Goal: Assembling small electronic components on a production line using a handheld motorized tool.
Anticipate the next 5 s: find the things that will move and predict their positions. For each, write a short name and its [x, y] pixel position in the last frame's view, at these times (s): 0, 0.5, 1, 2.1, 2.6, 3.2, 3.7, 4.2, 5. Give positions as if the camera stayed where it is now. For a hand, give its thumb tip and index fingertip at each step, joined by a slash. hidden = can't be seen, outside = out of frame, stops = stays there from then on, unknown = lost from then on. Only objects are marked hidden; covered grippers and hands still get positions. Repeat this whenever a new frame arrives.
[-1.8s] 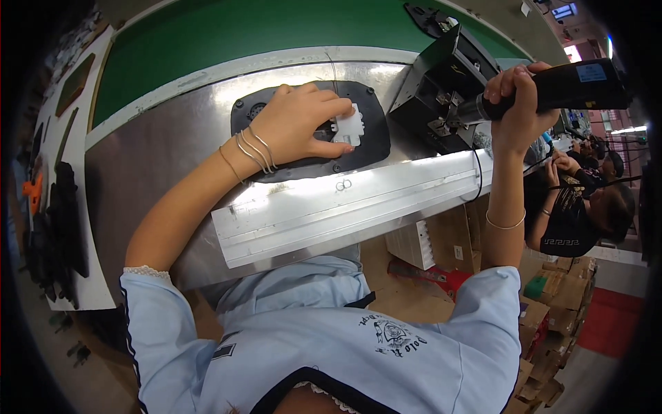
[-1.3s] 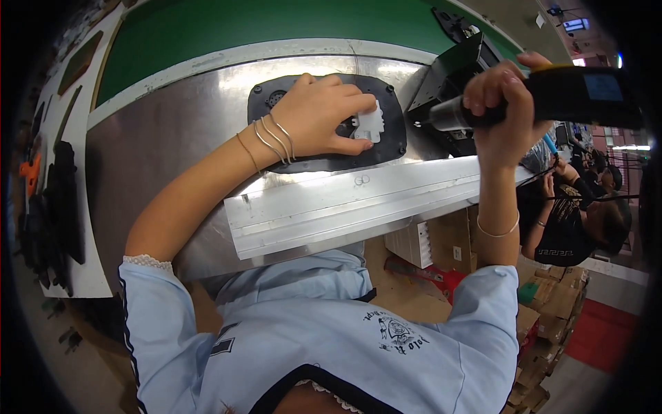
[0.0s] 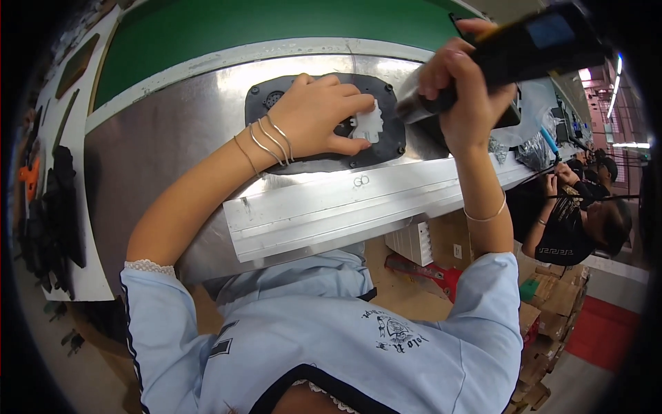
black electric screwdriver: [502, 62] [564, 115] [538, 93] [466, 45] [462, 44] [468, 36] [465, 36] [461, 38] [446, 25]
left hand: [363, 145]/[365, 111] [359, 142]/[362, 110] [364, 138]/[368, 73] [372, 148]/[365, 70] [372, 148]/[366, 71] [372, 145]/[363, 72] [373, 147]/[364, 74] [374, 147]/[363, 77] [370, 147]/[361, 81]
right hand: [457, 51]/[461, 26] [543, 88]/[551, 85] [510, 70]/[514, 47] [421, 33]/[429, 9] [415, 33]/[419, 9] [416, 27]/[422, 1] [413, 29]/[422, 3] [410, 30]/[419, 4] [399, 23]/outside

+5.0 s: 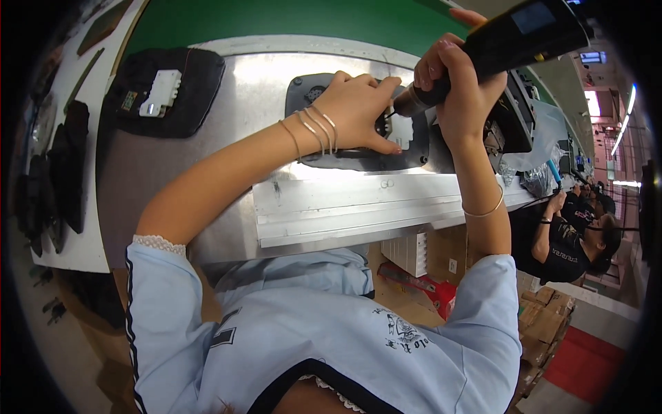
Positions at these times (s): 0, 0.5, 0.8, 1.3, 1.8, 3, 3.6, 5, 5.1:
black electric screwdriver: [486, 54] [574, 137] [567, 138] [535, 111] [501, 80] [542, 145] [547, 185] [558, 139] [555, 139]
black plastic panel with white module: [358, 121] [374, 122] [374, 125] [357, 123] [351, 122] [362, 104] [448, 27] stops
black plastic panel with white module: [165, 93] [165, 93] [165, 93] [165, 93] [165, 93] [165, 93] [165, 93] [320, 120] [321, 121]
left hand: [394, 151]/[393, 89] [389, 148]/[390, 107] [389, 149]/[391, 106] [395, 151]/[395, 108] [399, 154]/[397, 113] [390, 126]/[397, 90] [154, 91]/[171, 53] [336, 147]/[351, 111] [340, 149]/[354, 112]
right hand: [449, 45]/[457, 15] [560, 117]/[568, 107] [551, 116]/[559, 108] [519, 92]/[527, 61] [469, 69]/[475, 40] [519, 120]/[527, 85] [544, 168]/[554, 144] [547, 115]/[555, 103] [545, 116]/[554, 101]

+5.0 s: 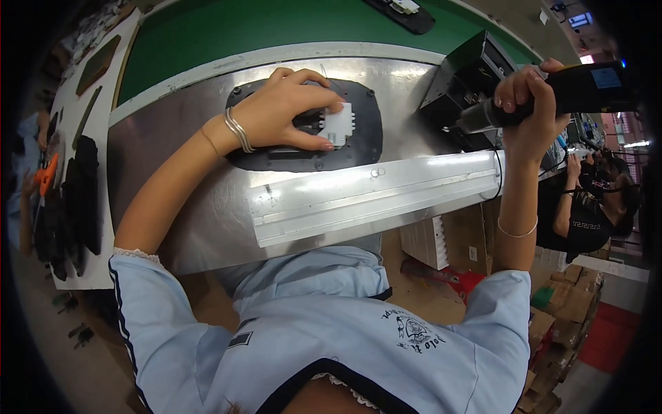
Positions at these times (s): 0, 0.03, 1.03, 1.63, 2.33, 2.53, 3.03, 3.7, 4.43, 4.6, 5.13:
black electric screwdriver: [548, 97] [544, 97] [457, 39] [430, 28] [576, 125] [572, 110] [543, 103] [468, 50] [569, 111] [581, 113] [563, 92]
left hand: [325, 148]/[335, 110] [329, 149]/[338, 111] [337, 151]/[339, 115] [328, 149]/[340, 107] [332, 145]/[334, 106] [328, 147]/[339, 106] [345, 147]/[344, 107] unknown
right hand: [530, 73]/[536, 58] [527, 74]/[533, 56] [409, 35]/[420, 13] [389, 23]/[397, 7] [558, 101]/[566, 85] [552, 87]/[560, 75] [522, 80]/[524, 52] [425, 43]/[434, 22] [550, 87]/[557, 61] [567, 85]/[575, 73] [537, 70]/[545, 68]

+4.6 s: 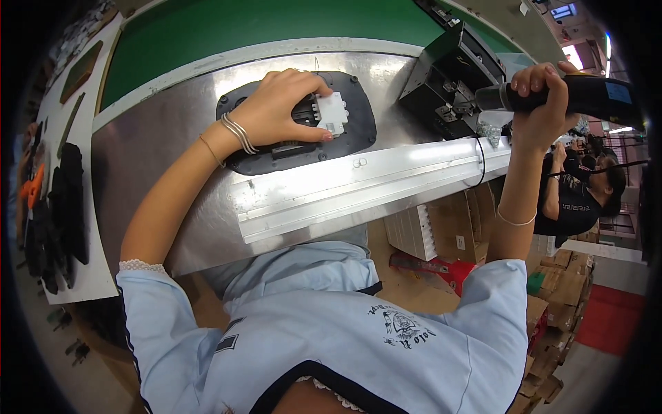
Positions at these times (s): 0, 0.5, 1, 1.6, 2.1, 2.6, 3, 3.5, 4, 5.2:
black electric screwdriver: [561, 96] [542, 77] [472, 50] [391, 16] [377, 17] [368, 6] [544, 77] [540, 80] [546, 86] [390, 20]
left hand: [326, 137]/[324, 98] [326, 140]/[324, 97] [329, 141]/[327, 85] [339, 146]/[334, 80] [338, 145]/[335, 80] [335, 143]/[328, 81] [326, 139]/[325, 77] [323, 140]/[323, 79] [325, 141]/[325, 79] [331, 138]/[337, 76]
right hand: [545, 70]/[553, 59] [515, 58]/[523, 55] [446, 30]/[447, 1] [362, 15]/outside [342, 17]/outside [316, 15]/outside [523, 54]/[530, 41] [516, 60]/[525, 55] [520, 64]/[530, 58] [349, 23]/outside

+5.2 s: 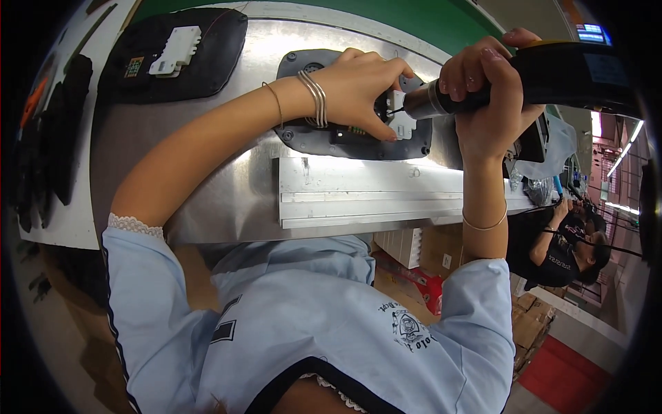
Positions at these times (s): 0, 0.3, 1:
black electric screwdriver: [525, 78] [522, 79] [541, 94]
left hand: [388, 136]/[414, 78] [388, 135]/[413, 79] [384, 128]/[393, 80]
right hand: [491, 56]/[504, 27] [486, 56]/[499, 27] [497, 60]/[515, 39]

